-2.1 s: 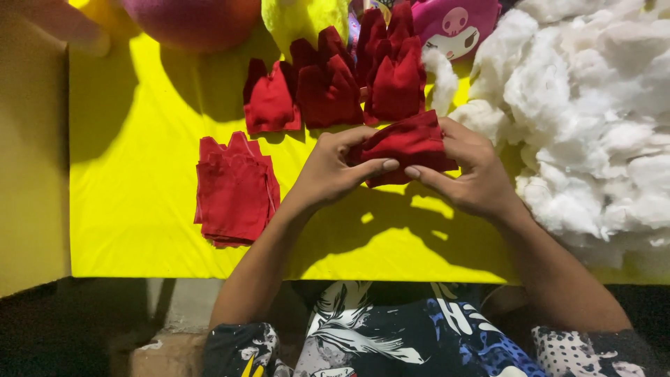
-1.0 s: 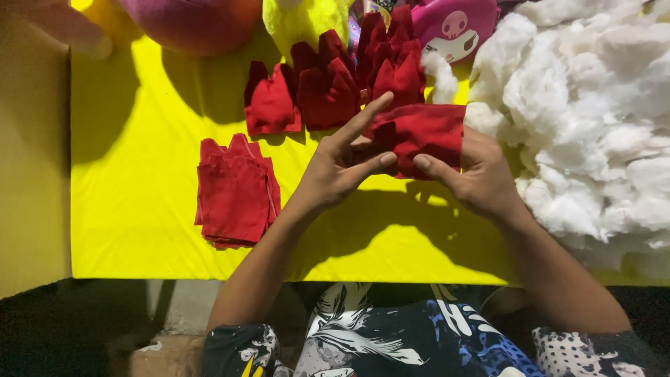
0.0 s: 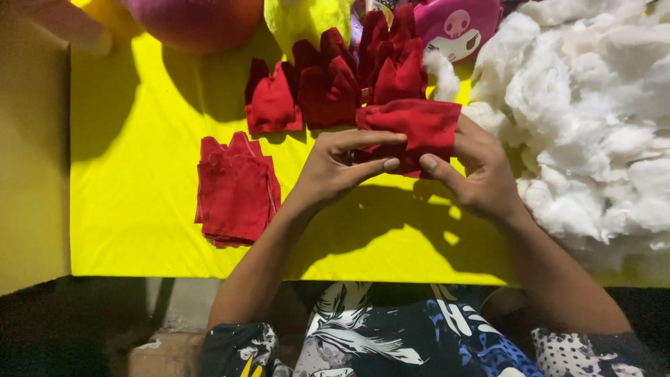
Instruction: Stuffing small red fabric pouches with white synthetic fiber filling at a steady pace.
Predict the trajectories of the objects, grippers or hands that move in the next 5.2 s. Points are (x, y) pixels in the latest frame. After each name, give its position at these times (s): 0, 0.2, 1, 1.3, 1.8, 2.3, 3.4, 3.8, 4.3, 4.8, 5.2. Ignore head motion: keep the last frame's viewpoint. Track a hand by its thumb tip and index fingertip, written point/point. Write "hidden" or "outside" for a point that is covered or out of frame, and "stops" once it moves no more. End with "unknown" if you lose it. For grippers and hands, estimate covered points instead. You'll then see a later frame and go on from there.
red fabric pouch: (412, 133) (415, 136) (413, 136) (412, 142) (411, 138) (408, 140) (397, 158) (381, 179) (377, 206) (380, 208) (379, 218)
small white fiber tuft: (443, 78) (443, 78) (443, 78) (443, 78) (443, 78) (443, 78) (443, 78) (458, 64) (403, 139) (401, 150) (414, 157)
left hand: (397, 163)/(400, 133) (402, 166)/(403, 132) (400, 165)/(406, 139) (403, 170)/(411, 145) (401, 167)/(406, 143) (390, 145)/(387, 109) (383, 169)/(384, 144) (370, 167)/(371, 165) (399, 162)/(404, 144) (401, 166)/(397, 169) (408, 173)/(395, 191)
right hand: (417, 157)/(417, 149) (413, 168)/(415, 172) (405, 177)/(409, 182) (407, 166)/(414, 186) (414, 162)/(412, 157) (424, 150)/(422, 151) (446, 122)/(438, 116) (438, 120)/(457, 85) (416, 152)/(420, 125) (419, 146)/(415, 140) (433, 138)/(430, 136)

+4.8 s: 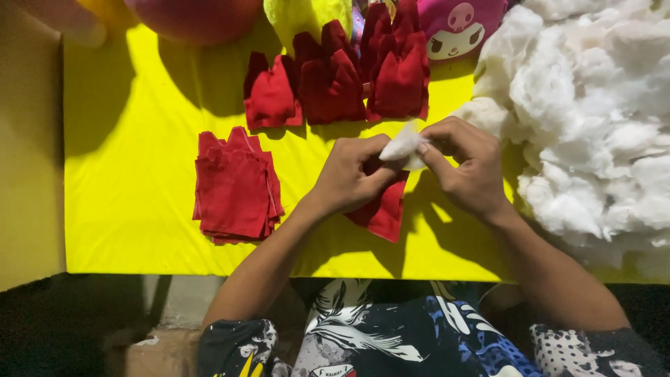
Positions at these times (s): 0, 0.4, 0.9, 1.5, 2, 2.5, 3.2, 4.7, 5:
red fabric pouch: (381, 204) (380, 215) (369, 226) (378, 209) (381, 207) (381, 207) (381, 205) (389, 173) (387, 171)
small white fiber tuft: (404, 146) (416, 153) (413, 181) (405, 151) (411, 135) (404, 128) (430, 147) (430, 143) (420, 155)
left hand: (403, 162)/(398, 165) (410, 170)/(397, 187) (402, 195)/(377, 206) (409, 167)/(407, 160) (408, 158)/(411, 151) (405, 155)/(412, 153) (401, 155)/(395, 166) (398, 163)/(391, 153) (394, 159)/(391, 150)
right hand: (421, 142)/(417, 136) (435, 135)/(432, 132) (467, 109)/(471, 106) (427, 152)/(417, 145) (442, 141)/(447, 138) (452, 137)/(447, 121) (425, 148)/(433, 145) (429, 144)/(431, 132) (422, 157)/(418, 147)

